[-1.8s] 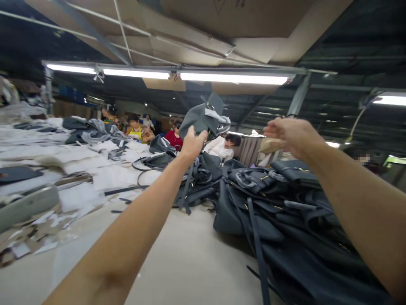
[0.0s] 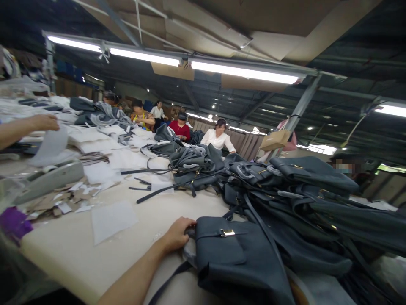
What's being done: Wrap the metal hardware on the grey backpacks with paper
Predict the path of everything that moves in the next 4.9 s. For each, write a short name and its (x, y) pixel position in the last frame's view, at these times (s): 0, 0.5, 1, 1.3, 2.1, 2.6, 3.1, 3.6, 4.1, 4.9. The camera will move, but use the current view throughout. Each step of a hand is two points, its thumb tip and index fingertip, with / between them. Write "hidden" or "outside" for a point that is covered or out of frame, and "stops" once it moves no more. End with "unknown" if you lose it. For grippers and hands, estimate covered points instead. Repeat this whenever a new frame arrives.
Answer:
grey backpack with gold clasp: (236, 256) (205, 235) (206, 251) (208, 255) (212, 250) (217, 250) (217, 255) (216, 258) (218, 259) (222, 260)
left hand: (186, 239)/(198, 226) (152, 276)/(165, 238) outside/(167, 264) outside/(172, 273) (198, 239)/(197, 239) (197, 234)/(201, 241) (201, 238)/(203, 247) (201, 244)/(204, 243) (211, 263)/(218, 267) (219, 241)/(216, 249)

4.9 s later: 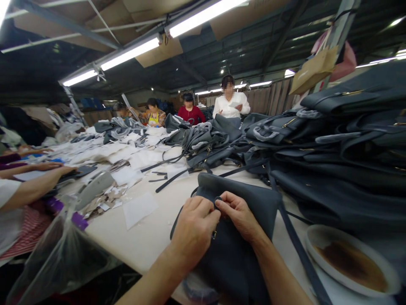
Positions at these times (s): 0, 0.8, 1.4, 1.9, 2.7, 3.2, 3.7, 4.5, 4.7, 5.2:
grey backpack with gold clasp: (230, 232) (228, 235) (229, 236) (228, 238) (209, 260) (209, 256) (215, 247) (222, 236) (220, 239) (214, 246)
left hand: (217, 215)/(217, 222) (181, 192)/(180, 198) (221, 225)/(214, 227) (169, 197)/(166, 201) (149, 252)/(156, 256) (183, 301)/(197, 303) (203, 251)/(206, 237) (231, 234)/(224, 238) (203, 203)/(199, 214) (163, 253)/(172, 259)
right hand: (215, 201)/(221, 208) (214, 201)/(220, 208) (214, 206)/(220, 209) (215, 203)/(220, 207) outside unknown

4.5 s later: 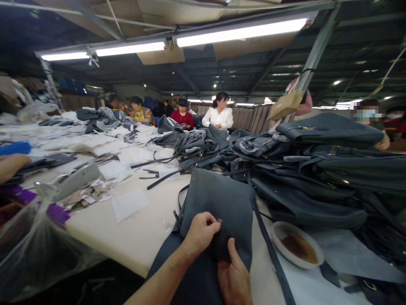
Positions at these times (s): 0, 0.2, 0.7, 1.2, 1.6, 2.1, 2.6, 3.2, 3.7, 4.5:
grey backpack with gold clasp: (214, 227) (212, 229) (207, 235) (207, 235) (212, 228) (212, 219) (213, 218) (213, 220) stops
left hand: (222, 225)/(216, 229) (206, 196)/(200, 205) (170, 236)/(176, 242) (168, 224)/(173, 209) (174, 218)/(175, 215) (180, 216)/(175, 216) (179, 215)/(177, 221) (181, 216)/(178, 221) (178, 216)/(180, 225) (177, 216)/(177, 224)

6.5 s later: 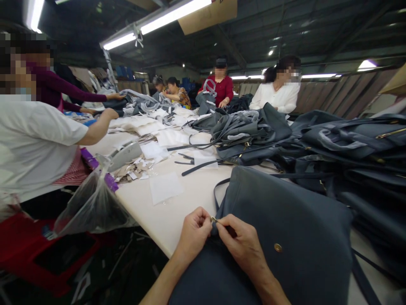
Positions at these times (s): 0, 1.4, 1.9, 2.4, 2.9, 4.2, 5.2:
left hand: (211, 219)/(208, 223) (217, 221)/(212, 230) (219, 223)/(215, 239) (217, 219)/(213, 236) (218, 223)/(217, 234) stops

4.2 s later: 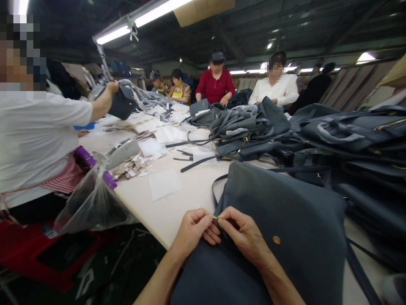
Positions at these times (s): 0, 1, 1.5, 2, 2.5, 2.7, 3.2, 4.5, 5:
left hand: (215, 216)/(216, 225) (216, 215)/(217, 226) (217, 216)/(216, 227) (218, 213)/(217, 224) (213, 218)/(225, 219) (214, 213)/(220, 219) (218, 212)/(220, 219) (215, 217)/(217, 219) (211, 226)/(218, 229)

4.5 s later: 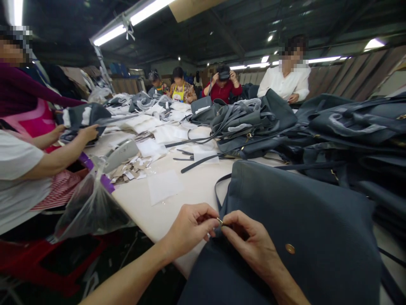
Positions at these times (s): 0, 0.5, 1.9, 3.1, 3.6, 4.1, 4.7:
grey backpack with gold clasp: (282, 241) (284, 243) (283, 240) (284, 264) (284, 245) (271, 241) (298, 231)
left hand: (219, 224)/(221, 225) (214, 234)/(222, 238) (216, 234)/(215, 240) (213, 248)/(212, 254) (227, 221)/(229, 206) outside/(230, 261) (216, 280)/(220, 258)
right hand: (222, 227)/(222, 232) (223, 229)/(218, 239) (225, 222)/(223, 212) outside (336, 222)/(381, 196) (249, 178)/(254, 174) (291, 123)/(295, 122)

